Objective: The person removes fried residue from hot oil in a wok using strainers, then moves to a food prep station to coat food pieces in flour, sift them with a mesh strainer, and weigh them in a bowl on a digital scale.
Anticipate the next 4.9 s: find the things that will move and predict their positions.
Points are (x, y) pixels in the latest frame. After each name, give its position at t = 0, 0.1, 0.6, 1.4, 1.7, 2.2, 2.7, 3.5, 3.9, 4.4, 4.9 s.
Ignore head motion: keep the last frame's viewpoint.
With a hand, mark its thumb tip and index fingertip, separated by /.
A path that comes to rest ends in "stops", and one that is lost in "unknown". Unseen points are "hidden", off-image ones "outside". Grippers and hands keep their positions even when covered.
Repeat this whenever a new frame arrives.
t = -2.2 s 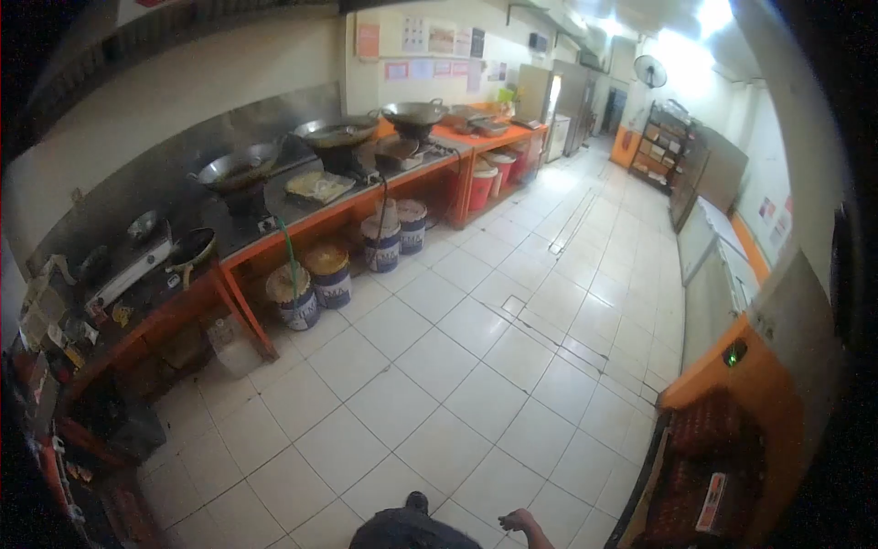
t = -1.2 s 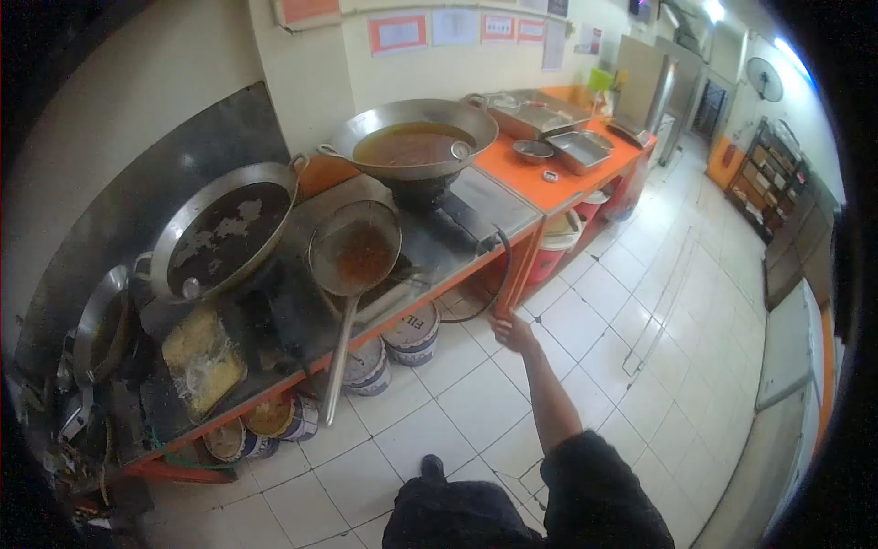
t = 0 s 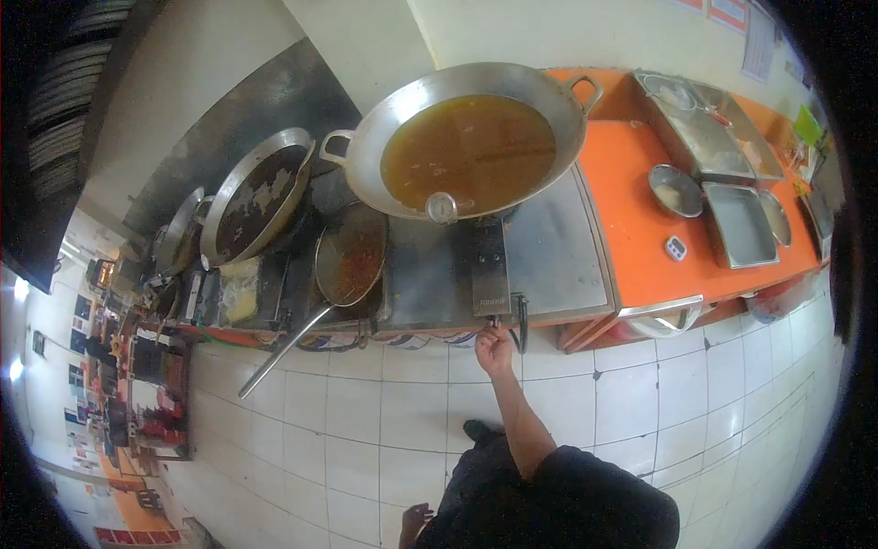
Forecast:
large long-handled mesh strainer: (348, 264) (348, 264) (348, 264) (343, 271) (324, 269) (331, 264) (332, 253) (319, 251) (315, 250) (321, 256) (323, 278)
slotted metal spatula tongs: hidden hidden hidden (357, 321) (356, 317) (323, 317) (302, 307) (288, 312) (286, 310) (275, 307) (253, 281)
small fine-mesh skimmer: hidden hidden hidden hidden hidden hidden (207, 305) (207, 305) (207, 305) (207, 305) (264, 303)
left hand: (424, 508)/(428, 504) (431, 521)/(429, 517) (401, 487)/(408, 486) (253, 377)/(270, 372) (258, 395)/(270, 385) (279, 392)/(284, 385) (283, 393)/(284, 384) (275, 401)/(272, 384) (268, 400)/(264, 382) (271, 400)/(277, 386) (262, 402)/(277, 394)
right hand: (499, 321)/(492, 321) (498, 322)/(490, 323) (487, 326)/(494, 328) (354, 335)/(374, 328) (357, 331)/(363, 328) (361, 333)/(362, 329) (330, 371)/(334, 351) (327, 363)/(331, 347) (328, 365)/(333, 349) (313, 344)/(323, 336) (361, 318)/(378, 318)

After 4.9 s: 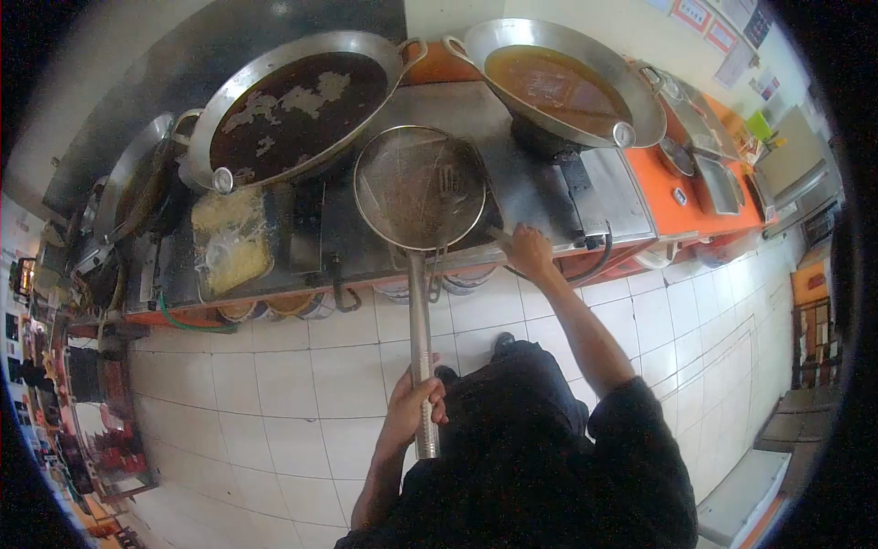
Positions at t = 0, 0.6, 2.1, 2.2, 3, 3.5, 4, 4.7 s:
large long-handled mesh strainer: (420, 200) (409, 190) (413, 159) (414, 158) (411, 166) (443, 191) (435, 185) (435, 185)
small fine-mesh skimmer: (460, 209) (464, 231) (469, 207) (472, 207) (530, 172) (610, 34) (591, 74) (578, 65)
left hand: (434, 378)/(440, 359) (388, 363)/(406, 344) (361, 285)/(385, 277) (359, 286)/(385, 277) (358, 319)/(378, 303) (400, 354)/(407, 341) (382, 341)/(357, 322) (429, 278)/(436, 274)
right hand: (504, 240)/(519, 239) (532, 224)/(554, 219) (559, 271)/(540, 239) (561, 267)/(542, 235) (596, 280)/(586, 280) (657, 82)/(658, 82) (600, 114)/(596, 107) (611, 114)/(606, 108)

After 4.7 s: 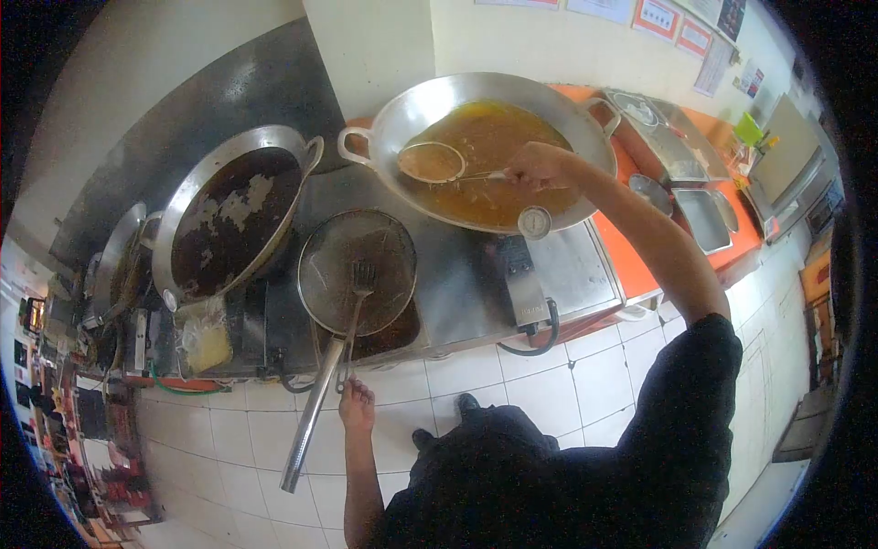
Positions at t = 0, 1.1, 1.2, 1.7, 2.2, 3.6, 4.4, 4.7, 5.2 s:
large long-handled mesh strainer: (354, 284) (354, 284) (354, 284) (354, 284) (354, 284) (354, 284) (354, 284) (346, 285) (345, 269)
small fine-mesh skimmer: (435, 163) (466, 97) (454, 105) (441, 149) (445, 163) (429, 63) (359, 186) (337, 301) (364, 331)
left hand: (344, 381)/(352, 377) (356, 443)/(362, 416) (342, 439)/(340, 403) (286, 430)/(278, 436) (269, 431)/(269, 446) (229, 462)/(237, 448) (284, 398)/(327, 403) (309, 389)/(343, 388) (312, 377)/(324, 375)
right hand: (528, 189)/(521, 183) (564, 126)/(553, 124) (550, 125)/(547, 132) (525, 153)/(529, 155) (528, 163)/(526, 164) (532, 111)/(523, 112) (487, 269)/(474, 240) (434, 380)/(431, 358) (472, 377)/(446, 350)

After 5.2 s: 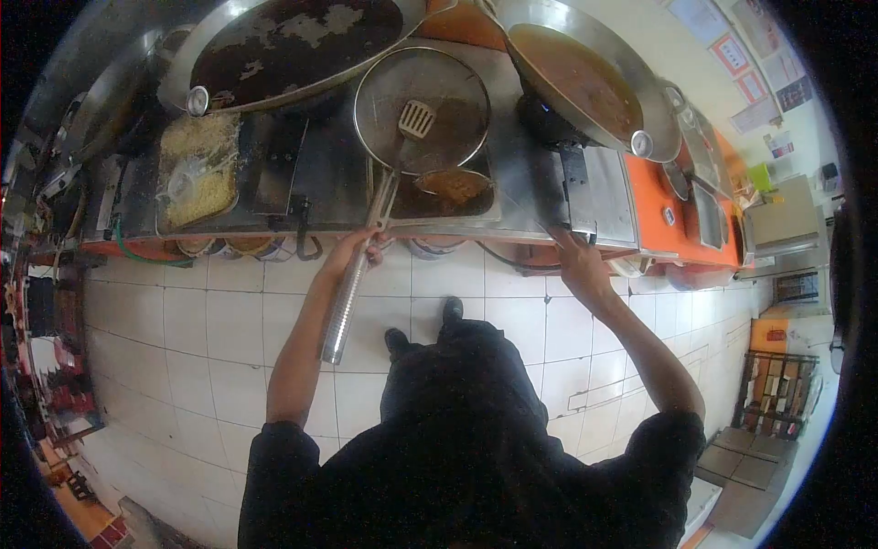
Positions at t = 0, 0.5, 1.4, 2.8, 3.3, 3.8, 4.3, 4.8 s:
small fine-mesh skimmer: (458, 184) (463, 190) (488, 154) (571, 48) (633, 54) (673, 86) (629, 98) (579, 83)
left hand: (371, 228)/(383, 229) (369, 229)/(378, 232) (379, 240)/(381, 246) (387, 240)/(375, 247) (381, 241)/(369, 244) (384, 239)/(377, 247) (385, 239)/(374, 246) (387, 237)/(375, 239)
right hand: (567, 257)/(553, 222) (573, 261)/(554, 227) (579, 253)/(564, 245) (619, 99)/(615, 99) (666, 97)/(667, 108) (698, 118)/(698, 114) (654, 129)/(650, 128) (654, 126)/(650, 129)

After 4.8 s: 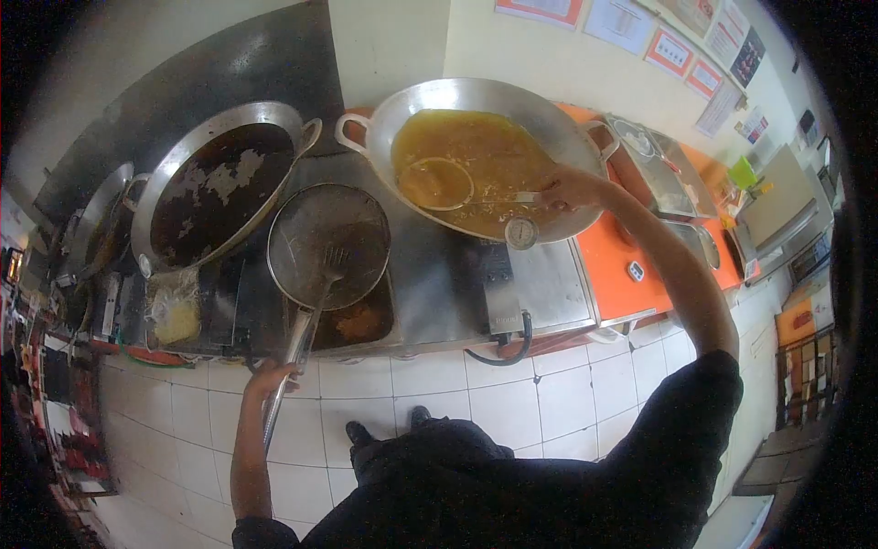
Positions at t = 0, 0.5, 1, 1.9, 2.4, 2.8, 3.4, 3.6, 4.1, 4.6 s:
small fine-mesh skimmer: (439, 185) (451, 147) (486, 86) (504, 56) (506, 51) (492, 81) (483, 66) (475, 161) (447, 153) (310, 190)
left hand: (297, 368)/(294, 367) (297, 370)/(278, 358) (293, 371)/(271, 350) (358, 441)/(342, 433) (356, 441)/(342, 430) (346, 440)/(336, 434) (326, 487)/(326, 488) (317, 482)/(317, 483) (297, 472)/(298, 470) (288, 480)/(290, 478)
right hand: (541, 201)/(542, 204) (555, 179)/(552, 184) (587, 140)/(583, 149) (602, 121)/(597, 131) (606, 116)/(600, 126) (578, 143)/(574, 151) (570, 144)/(565, 142) (566, 162)/(575, 169) (543, 169)/(542, 176) (435, 298)/(439, 284)

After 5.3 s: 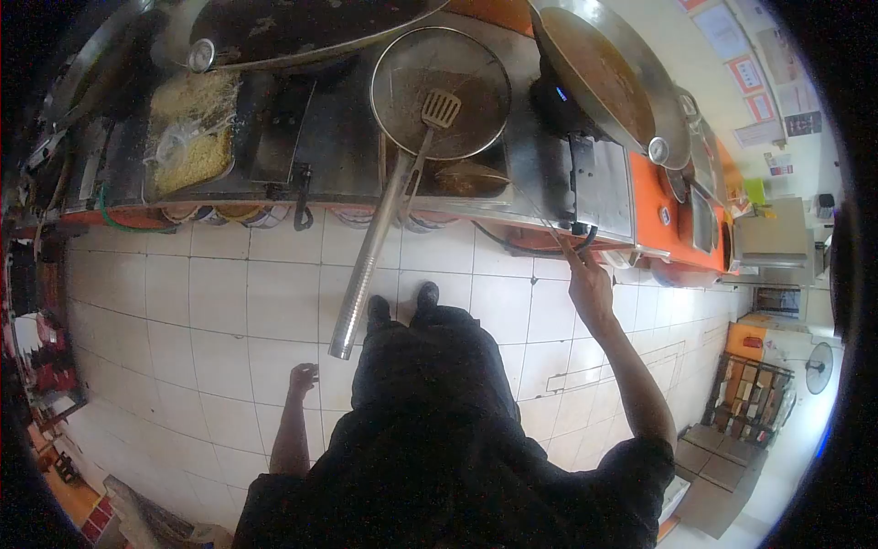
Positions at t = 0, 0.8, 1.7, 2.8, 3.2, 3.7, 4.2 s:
large long-handled mesh strainer: (435, 107) (435, 107) (447, 125) (495, 131) (495, 131) hidden hidden
small fine-mesh skimmer: (471, 176) (493, 152) (470, 118) hidden hidden hidden hidden
left hand: (315, 367)/(314, 364) (319, 365)/(321, 366) (366, 310)/(377, 308) (584, 278)/(580, 273) (722, 253)/(720, 250) (706, 168)/(703, 164) (722, 114)/(719, 112)
right hand: (581, 269)/(567, 237) (594, 255)/(585, 230) (525, 197)/(522, 171) (644, 338)/(638, 336) (668, 349)/(664, 347) (708, 304)/(704, 303) (707, 281)/(703, 281)

